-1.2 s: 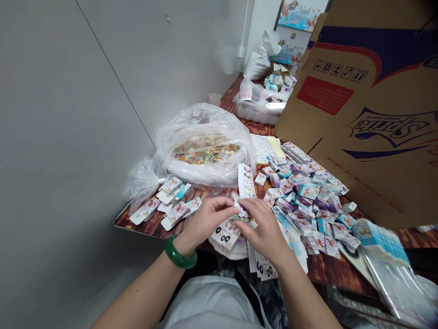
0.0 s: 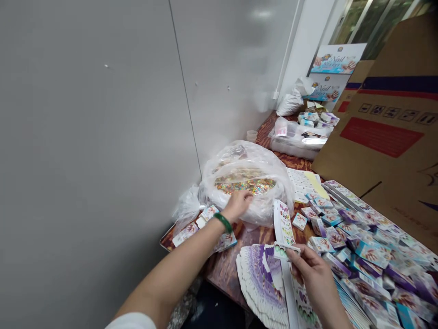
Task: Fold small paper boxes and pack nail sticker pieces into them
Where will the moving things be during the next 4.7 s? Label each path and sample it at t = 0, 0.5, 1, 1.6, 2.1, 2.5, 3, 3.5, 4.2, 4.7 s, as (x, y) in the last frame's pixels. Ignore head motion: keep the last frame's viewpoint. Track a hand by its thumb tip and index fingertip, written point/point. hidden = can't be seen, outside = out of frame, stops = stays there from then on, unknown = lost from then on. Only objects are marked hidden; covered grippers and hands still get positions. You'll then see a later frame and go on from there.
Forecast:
nail sticker strip: (285, 251) (291, 251) (285, 236) (282, 248) (309, 251) (321, 255) (263, 272) (286, 255) hidden hidden
small purple and white paper box: (212, 247) (212, 247) (212, 247) (212, 247) (226, 249) (240, 251) (261, 255) (268, 266) (273, 271) (276, 259)
small packet of colorful pieces: hidden hidden (267, 217) (274, 245) (269, 254) (264, 263) (257, 275) (280, 257) hidden hidden
left hand: (256, 202)/(256, 202) (232, 181)/(230, 180) (266, 214)/(266, 204) (265, 244)/(266, 236) (219, 245)/(222, 234) (220, 243)/(224, 242) (259, 251)/(263, 257) (263, 261)/(264, 252) (268, 266)/(271, 258) (271, 263)/(273, 262)
right hand: (286, 248)/(287, 255) (292, 247)/(293, 254) (287, 236)/(287, 233) (281, 246)/(280, 241) (301, 248)/(302, 244) (318, 253)/(319, 249) (260, 278)/(255, 272) (287, 258)/(284, 252) (282, 270)/(275, 270) (281, 268)/(286, 278)

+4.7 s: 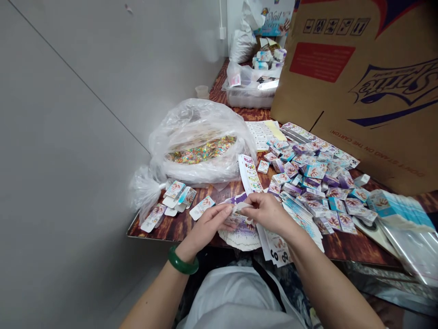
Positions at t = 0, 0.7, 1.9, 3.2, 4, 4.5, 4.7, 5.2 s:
small purple and white paper box: (237, 205) (231, 212) (240, 197) hidden hidden hidden hidden hidden
nail sticker strip: (257, 194) (257, 194) (257, 194) (257, 194) (264, 212) (266, 209) (264, 211) (249, 199)
left hand: (233, 210)/(238, 208) (233, 198)/(236, 202) (240, 201)/(242, 191) (241, 202)/(241, 199) (253, 207)/(250, 199) (252, 200)/(249, 192) (255, 196)/(255, 190) (245, 203)/(241, 194)
right hand: (243, 210)/(248, 216) (239, 204)/(237, 203) (252, 197)/(251, 192) (264, 183)/(268, 182) (252, 199)/(260, 183) (270, 183)/(274, 191) (270, 180)/(270, 183) (263, 188)/(265, 192)

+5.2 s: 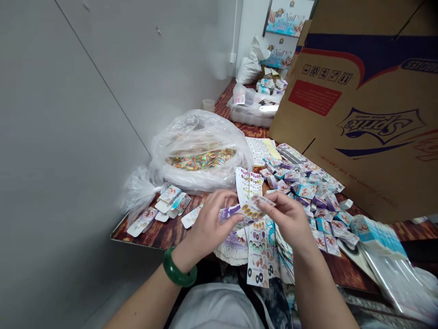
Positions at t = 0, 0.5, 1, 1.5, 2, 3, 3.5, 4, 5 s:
nail sticker strip: (252, 209) (233, 209) (235, 210) (237, 208) (241, 203) (243, 210) (238, 206) (239, 209) hidden
small blue and white paper box: (192, 216) (192, 216) (192, 216) (192, 216) (192, 216) (200, 213) (215, 212) (223, 215) (229, 213)
left hand: (242, 215)/(239, 205) (231, 211)/(230, 205) (231, 205)/(231, 208) (198, 168)/(200, 168) unknown
right hand: (260, 202)/(261, 206) (238, 212)/(235, 209) (230, 207)/(234, 202) (238, 206)/(238, 210) (242, 201)/(241, 205) (242, 207)/(244, 210) (237, 206)/(236, 206) (236, 209)/(239, 211) (235, 216)/(238, 226)

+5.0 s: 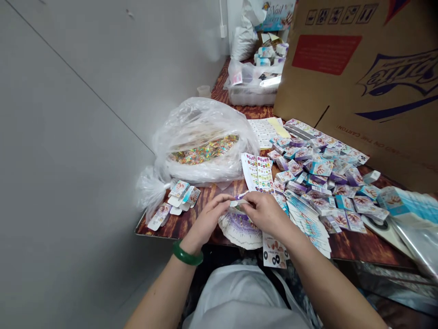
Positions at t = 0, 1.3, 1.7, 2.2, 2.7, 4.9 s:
small blue and white paper box: (237, 200) (236, 208) (236, 208) (265, 186) hidden hidden
left hand: (232, 202)/(235, 201) (238, 207)/(238, 198) (238, 204)/(238, 196) (238, 199)/(239, 197) (241, 196)/(241, 197) unknown
right hand: (243, 204)/(247, 213) (240, 201)/(241, 200) (244, 204)/(240, 206) (271, 184)/(269, 178) (268, 195)/(271, 182) unknown

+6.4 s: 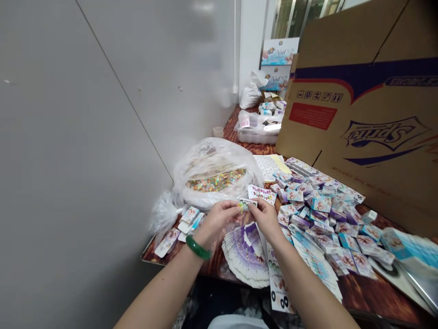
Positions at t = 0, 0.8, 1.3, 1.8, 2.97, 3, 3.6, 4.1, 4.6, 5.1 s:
nail sticker strip: (248, 205) (238, 225) (238, 227) (237, 222) (250, 222) (250, 222) (250, 224) hidden hidden hidden
small blue and white paper box: (190, 215) (190, 215) (202, 212) (218, 209) (241, 228) stops
small packet of colorful pieces: (242, 207) (237, 227) hidden hidden hidden hidden hidden hidden hidden hidden
left hand: (242, 210)/(241, 210) (234, 225)/(236, 228) (207, 213)/(203, 206) (210, 202)/(211, 204) (236, 220)/(239, 221) (236, 220)/(239, 221) (238, 222)/(240, 223) (236, 225)/(238, 225) stops
right hand: (247, 205)/(245, 204) (238, 220)/(238, 228) (237, 225)/(240, 229) (240, 218)/(241, 222) (250, 224)/(250, 227) (250, 224)/(249, 226) (249, 228)/(249, 231) (249, 229)/(247, 231) (242, 235)/(237, 237) (251, 229)/(243, 226)

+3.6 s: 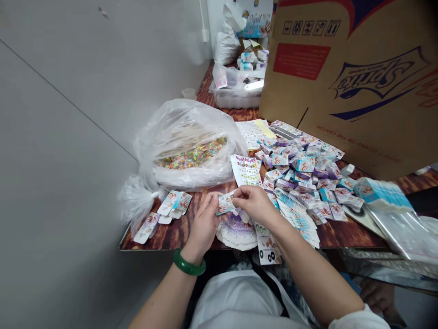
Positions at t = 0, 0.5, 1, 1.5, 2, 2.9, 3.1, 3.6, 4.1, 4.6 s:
small blue and white paper box: (226, 203) (227, 204) (222, 205) (221, 202) (225, 203) (217, 209) (218, 210) (217, 209) (221, 206) (224, 205)
left hand: (219, 196)/(222, 197) (218, 199)/(221, 199) (215, 200)/(219, 200) (216, 200)/(220, 196) (223, 199)/(225, 194) (227, 205)/(228, 195) (227, 208)/(229, 196) (227, 209)/(228, 197) (228, 211)/(230, 195) (227, 205)/(230, 199)
right hand: (233, 200)/(234, 202) (234, 200)/(232, 203) (225, 209)/(220, 211) (235, 201)/(226, 199) (234, 200)/(223, 198) (228, 204)/(224, 202) (226, 202)/(226, 200) (229, 201)/(226, 204) (232, 203)/(223, 199) (233, 202)/(227, 203)

